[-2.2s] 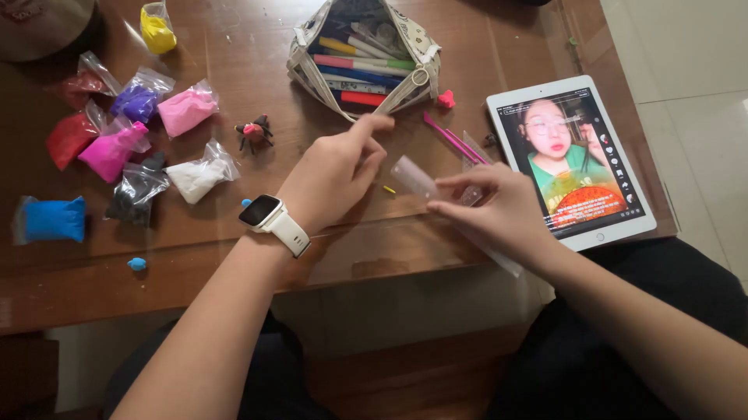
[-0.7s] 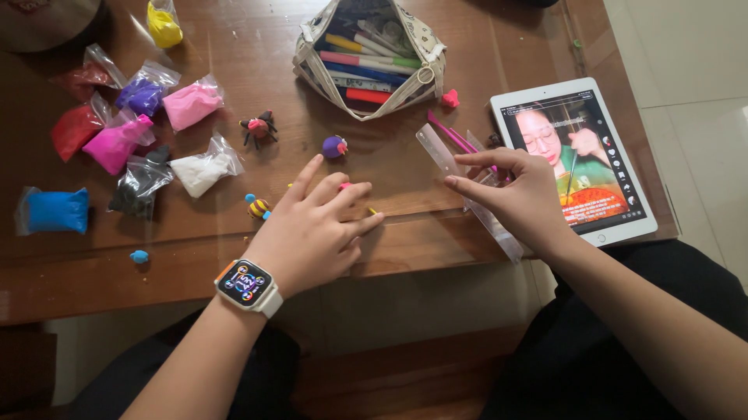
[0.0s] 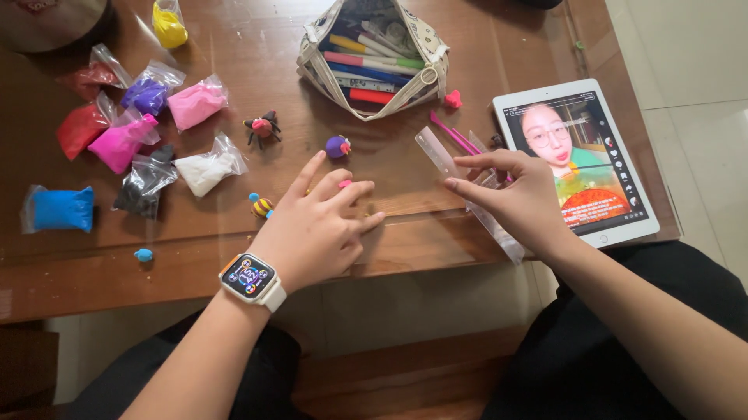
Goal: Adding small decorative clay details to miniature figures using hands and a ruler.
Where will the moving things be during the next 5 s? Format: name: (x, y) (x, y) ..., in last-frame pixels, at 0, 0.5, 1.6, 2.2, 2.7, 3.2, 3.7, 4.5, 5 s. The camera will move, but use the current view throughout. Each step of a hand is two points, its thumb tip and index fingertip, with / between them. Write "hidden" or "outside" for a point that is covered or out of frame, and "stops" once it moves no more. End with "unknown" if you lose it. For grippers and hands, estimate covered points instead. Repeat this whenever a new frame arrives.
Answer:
translucent pink ruler: (470, 195) (473, 194) (474, 190) (451, 205) stops
purple clay figure: (338, 147) (338, 147) hidden hidden hidden hidden hidden (341, 149) (370, 137)
thin yellow clay strip: (370, 212) (367, 210) hidden hidden (391, 145) (406, 146) (439, 158) (454, 152) (460, 153)
left hand: (355, 232)/(379, 222) (357, 228)/(376, 224) (400, 180)/(400, 174) (389, 143)/(394, 136) (389, 155)/(385, 146) (396, 143)/(389, 157) (427, 159)/(427, 162) (337, 153)/(331, 123) (366, 163)/(367, 107)
right hand: (448, 182)/(455, 166) (452, 183)/(458, 164) (447, 185)/(456, 158) (452, 183)/(451, 163) (430, 179)/(428, 168) (435, 175)/(433, 166) (439, 164)/(436, 154) (458, 151)/(457, 140) (466, 152)/(463, 141)

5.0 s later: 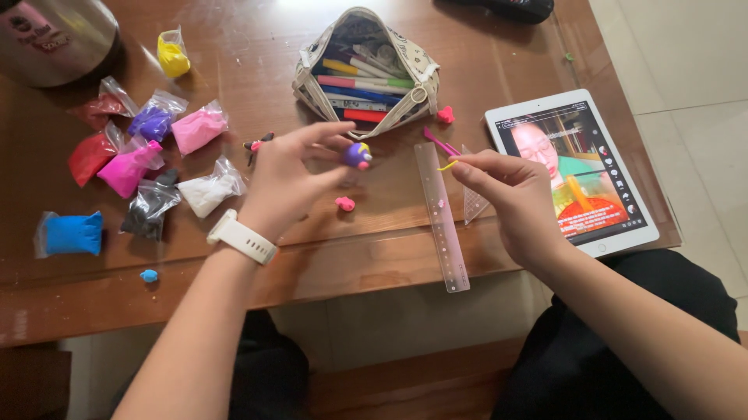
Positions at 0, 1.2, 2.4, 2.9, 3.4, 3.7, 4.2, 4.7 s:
purple clay figure: (358, 155) (427, 188) (433, 190) (436, 200) (441, 203) (441, 205) (441, 206) (430, 189)
thin yellow clay strip: (446, 167) (436, 191) (443, 189) (444, 194) (447, 192) (448, 194) (448, 198) (434, 178)
left hand: (357, 179)/(356, 126) (411, 187)/(427, 175) (427, 199)/(434, 173) (427, 207)/(446, 184) (430, 215)/(442, 196) (435, 216)/(443, 195) (440, 222)/(431, 192) (429, 212)/(429, 163)
right hand: (453, 166)/(450, 155) (450, 189)/(440, 186) (459, 181)/(455, 179) (453, 187)/(454, 191) (453, 187)/(454, 193) (456, 186)/(456, 193) (470, 176)/(455, 186) (478, 175)/(450, 164)

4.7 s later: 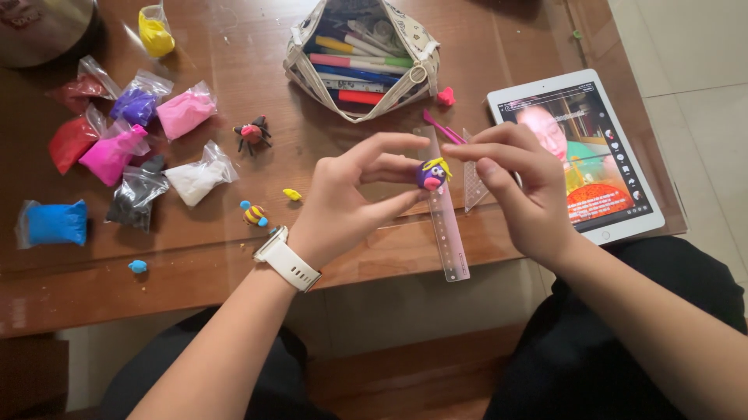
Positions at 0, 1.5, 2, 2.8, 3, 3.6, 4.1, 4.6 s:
purple clay figure: (431, 175) (380, 165) (383, 168) (434, 183) (432, 183) (429, 178) (419, 161) (458, 115)
left hand: (430, 199)/(430, 147) (365, 176)/(370, 150) (375, 184)/(381, 146) (432, 199)/(425, 157) (431, 194)/(428, 164) (426, 183)/(426, 158) (414, 175)/(415, 132) (372, 172)/(383, 140)
right hand: (482, 160)/(452, 148) (467, 171)/(439, 154) (464, 168)/(440, 157) (434, 221)/(456, 140) (431, 226)/(455, 149) (431, 219)/(450, 148) (422, 178)/(430, 115) (455, 128)/(459, 78)

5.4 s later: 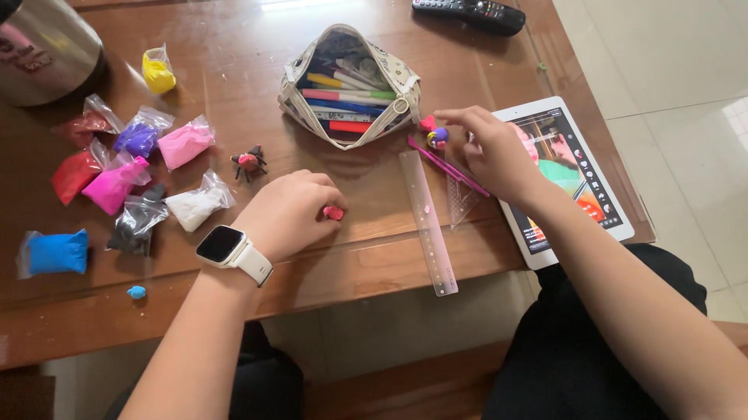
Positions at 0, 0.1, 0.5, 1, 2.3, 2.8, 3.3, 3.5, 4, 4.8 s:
purple clay figure: (437, 138) (435, 138) (447, 132) (453, 138) (455, 136) (409, 159) (397, 184) stops
small pink clay lump: (333, 212) (333, 213) (334, 208) (338, 209) (343, 209) (343, 208) (346, 192) (352, 191) (376, 200) (386, 204)
left hand: (333, 227)/(328, 218) (334, 225)/(332, 219) (333, 219)/(332, 216) (337, 216)/(334, 216) (343, 215)/(340, 214) (343, 213)/(338, 210) (345, 193)/(347, 193) (354, 197)/(360, 184) (382, 208)/(385, 168) (389, 207)/(376, 183)
right hand: (471, 142)/(438, 113) (457, 148)/(427, 127) (452, 145)/(448, 124) (463, 130)/(457, 126) (474, 133)/(458, 127) (416, 167)/(412, 149) (414, 180)/(408, 165) (417, 174)/(405, 158) (397, 204)/(387, 190) (397, 201)/(396, 207)

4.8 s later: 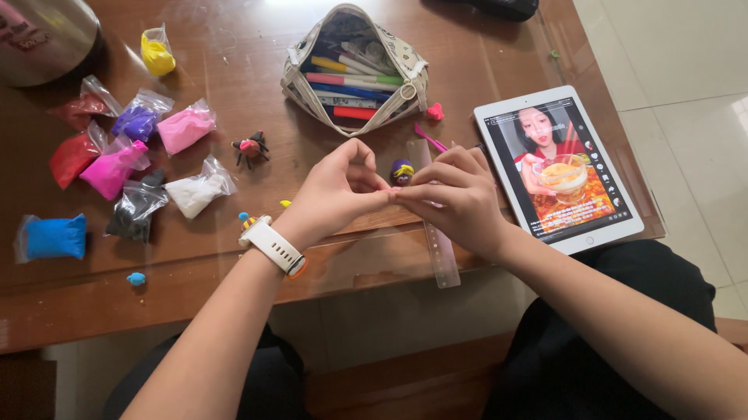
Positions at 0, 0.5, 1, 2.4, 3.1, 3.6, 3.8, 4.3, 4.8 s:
small pink clay lump: (389, 191) (308, 148) (306, 162) stops
small yellow clay lump: (285, 203) (285, 203) (285, 203) hidden (325, 196) (321, 193) (318, 191) hidden hidden
left hand: (391, 196)/(378, 171) (302, 153)/(309, 123) (298, 208)/(291, 191) (384, 222)/(393, 223) (332, 198)/(323, 200) (395, 204)/(404, 192) (425, 207)/(431, 184) (394, 182)/(402, 168) (368, 173)/(374, 160)
right hand: (399, 190)/(399, 195) (472, 111)/(476, 82) (468, 121)/(459, 102) (396, 217)/(394, 218) (409, 202)/(407, 209) (399, 206)/(408, 203) (412, 196)/(416, 195) (396, 210)/(417, 146) (431, 303)/(419, 258)

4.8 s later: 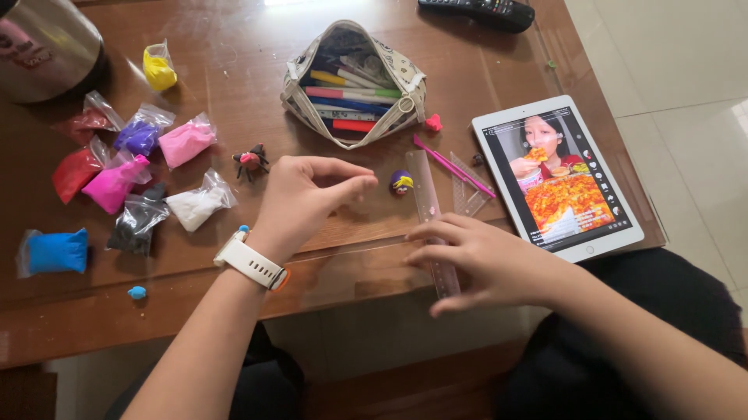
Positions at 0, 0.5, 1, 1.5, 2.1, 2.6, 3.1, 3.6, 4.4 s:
translucent pink ruler: (432, 223) (438, 235) (454, 228) (454, 220) stops
purple clay figure: (402, 182) (387, 185) (380, 181) stops
left hand: (366, 184)/(372, 171) (365, 182)/(382, 172) (377, 204)/(386, 181) (375, 207)/(388, 177) (386, 209)/(391, 171) (381, 199)/(398, 168) (381, 197)/(403, 172) (389, 212)/(398, 179) (386, 213)/(399, 172)
right hand: (431, 313)/(418, 268) (461, 304)/(435, 286) (470, 287)/(456, 275) (472, 284)/(460, 268) (467, 281)/(456, 265) (467, 283)/(455, 270) stops

